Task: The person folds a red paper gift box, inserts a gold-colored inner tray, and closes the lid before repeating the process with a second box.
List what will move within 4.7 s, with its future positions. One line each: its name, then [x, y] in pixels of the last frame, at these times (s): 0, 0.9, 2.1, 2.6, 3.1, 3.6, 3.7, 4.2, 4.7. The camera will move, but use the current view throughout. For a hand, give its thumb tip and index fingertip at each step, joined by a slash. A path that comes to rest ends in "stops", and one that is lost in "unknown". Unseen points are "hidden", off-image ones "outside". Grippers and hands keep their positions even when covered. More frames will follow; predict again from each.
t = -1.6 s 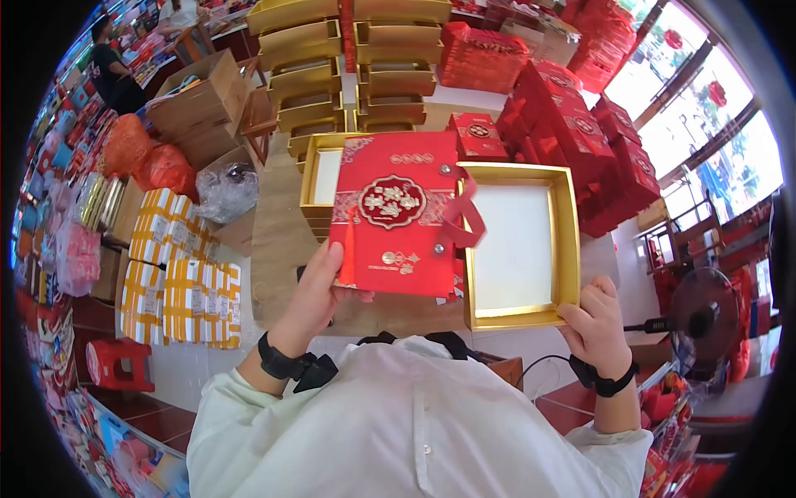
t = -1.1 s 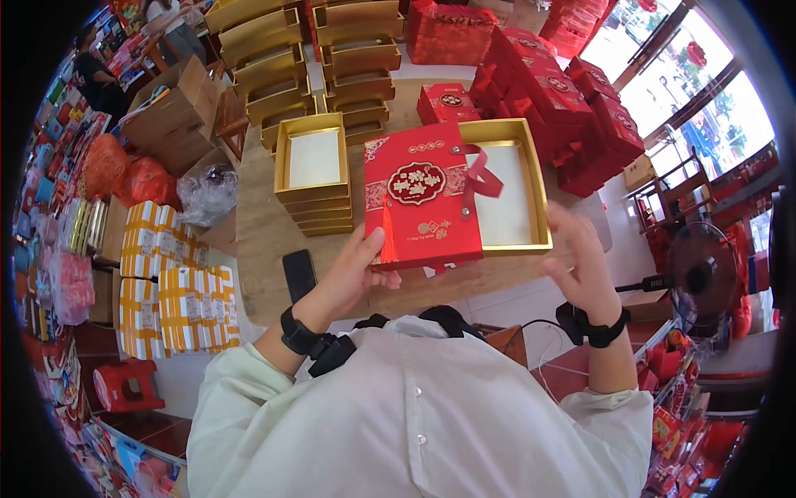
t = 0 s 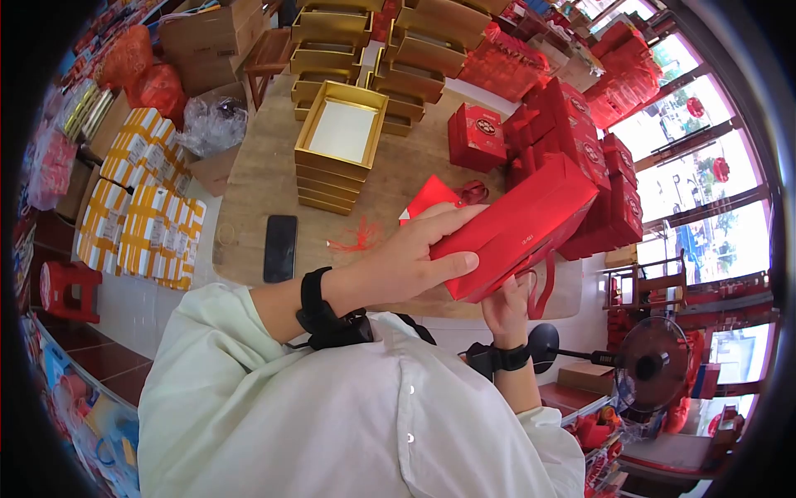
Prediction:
red paper gift box with ribbon handles: [516, 227] [475, 231] [536, 205] [537, 202] [525, 177] [520, 127] [518, 120] [497, 120] [499, 124]
red paper gift box with ribbon handles: hidden hidden [553, 237] [553, 237] [553, 237] [553, 237] [553, 237] [553, 237] [498, 211]
left hand: [479, 264]/[488, 211] [461, 227]/[454, 184] [481, 197]/[490, 202] [497, 190]/[488, 190] [491, 176]/[481, 170] [490, 125]/[483, 124] [485, 120]/[478, 118] [473, 126]/[461, 124] [411, 248]/[401, 245]
right hand: [511, 275]/[508, 241] [478, 273]/[499, 241] [559, 219]/[557, 217] [567, 209]/[563, 202] [531, 195]/[530, 196] [526, 179]/[524, 175] [526, 159]/[526, 155] [511, 150]/[509, 149] [481, 254]/[475, 248]

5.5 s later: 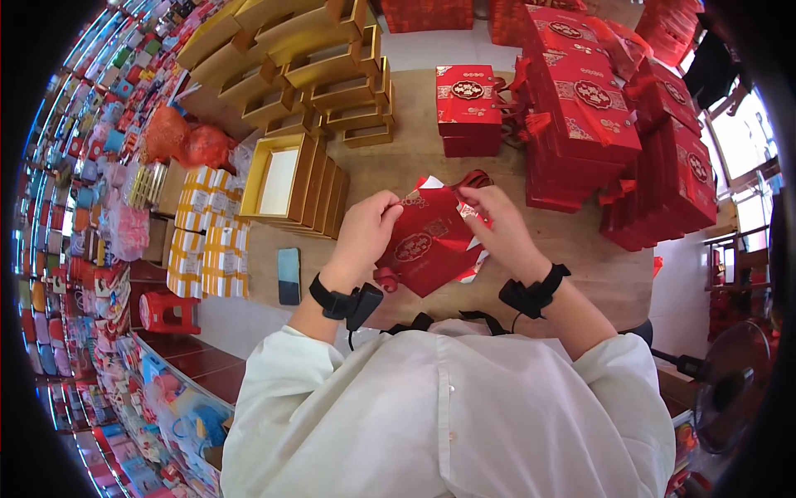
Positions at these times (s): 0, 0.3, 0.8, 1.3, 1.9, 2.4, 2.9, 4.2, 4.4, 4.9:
red paper gift box with ribbon handles: [425, 242] [472, 259] [483, 276] [486, 271] [564, 222] [485, 222] [469, 223] [471, 221] stops
left hand: [398, 209]/[397, 207] [407, 217]/[405, 214] [407, 221]/[404, 219] [448, 288]/[453, 265] [408, 214]/[399, 202] [434, 239]/[412, 201] [427, 244]/[423, 224] [429, 243]/[432, 225] [428, 241]/[431, 215] [425, 241]/[432, 208]
right hand: [473, 219]/[470, 195] [463, 228]/[462, 196] [466, 240]/[464, 224] [504, 300]/[455, 271] [520, 221]/[526, 169] [493, 244]/[502, 204] [496, 245]/[499, 232] [487, 242]/[486, 223] stops

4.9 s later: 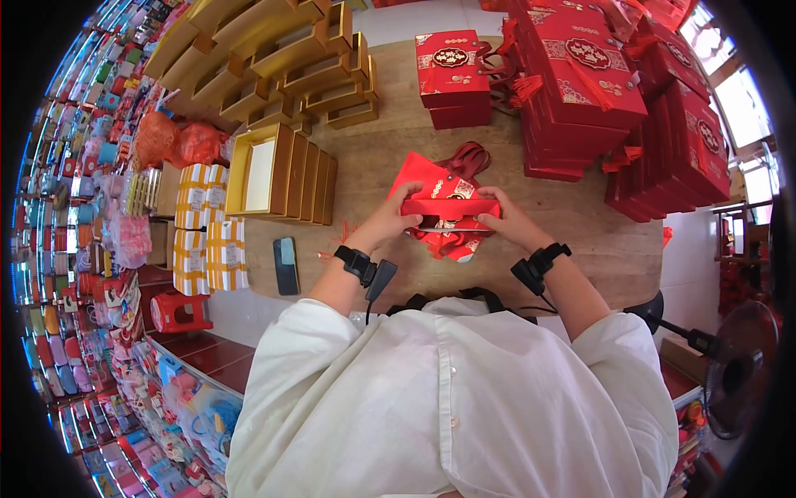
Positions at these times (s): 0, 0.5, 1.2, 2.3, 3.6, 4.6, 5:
red paper gift box with ribbon handles: [450, 213] [446, 209] [449, 209] [449, 211] [450, 216] [204, 288] [202, 265]
gold inner tray: [257, 173] [257, 173] [257, 173] [257, 173] [257, 173] [256, 176] [211, 247]
left hand: [416, 222]/[421, 187] [419, 216]/[411, 185] [414, 220]/[409, 216] [422, 213]/[412, 194] [423, 226]/[412, 197] [190, 313]/[204, 299] [187, 286]/[202, 276]
right hand: [480, 218]/[479, 193] [478, 216]/[485, 181] [480, 228]/[486, 223] [480, 212]/[485, 197] [475, 235]/[490, 190] [269, 219]/[276, 206] [245, 324]/[246, 309]

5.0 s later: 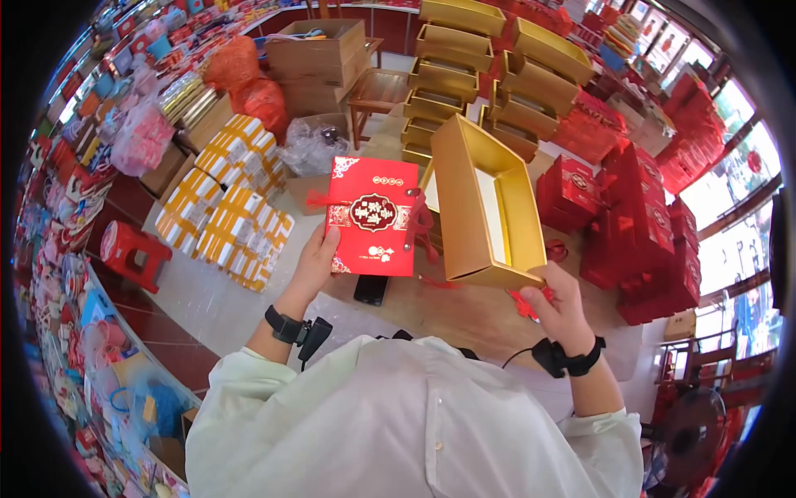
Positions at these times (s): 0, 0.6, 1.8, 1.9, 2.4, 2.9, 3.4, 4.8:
red paper gift box with ribbon handles: [373, 217] [385, 215] [419, 231] [420, 227] [499, 226] [528, 246] [511, 230] [601, 246]
gold inner tray: [485, 209] [506, 216] [485, 241] [480, 232] hidden hidden hidden hidden
left hand: [332, 226]/[346, 228] [340, 222]/[353, 221] [379, 241]/[394, 256] [378, 239]/[393, 250] [461, 262]/[434, 198] [464, 294]/[464, 267] [446, 281]/[459, 251] [572, 243]/[569, 218]
right hand: [520, 295]/[527, 281] [518, 295]/[525, 292] [509, 308]/[508, 299] [517, 290]/[514, 271] [505, 265]/[517, 235] [514, 272]/[518, 250] [503, 267]/[505, 241] [603, 278]/[613, 261]

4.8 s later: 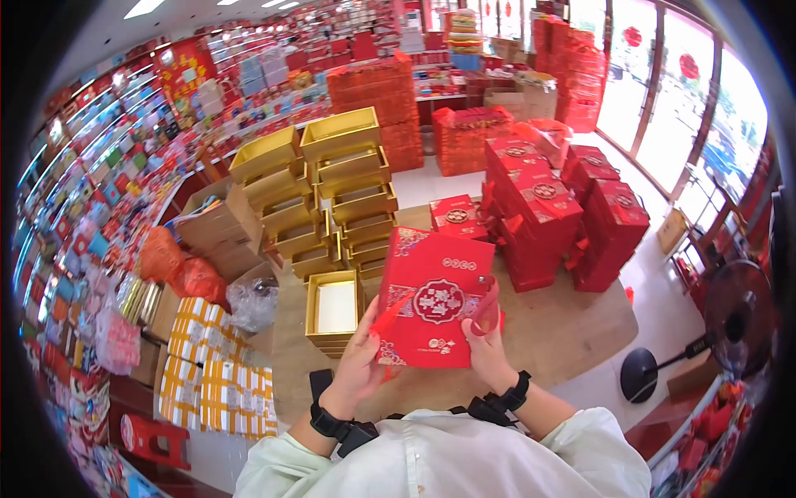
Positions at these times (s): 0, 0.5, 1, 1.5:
red paper gift box with ribbon handles: [434, 300] [516, 276] [509, 284] [477, 260]
left hand: [374, 331]/[383, 299] [473, 301]/[466, 280] [477, 277]/[466, 261] [453, 294]/[461, 298]
right hand: [464, 322]/[475, 295] [541, 286]/[540, 262] [534, 284]/[527, 272] [524, 268]/[522, 260]

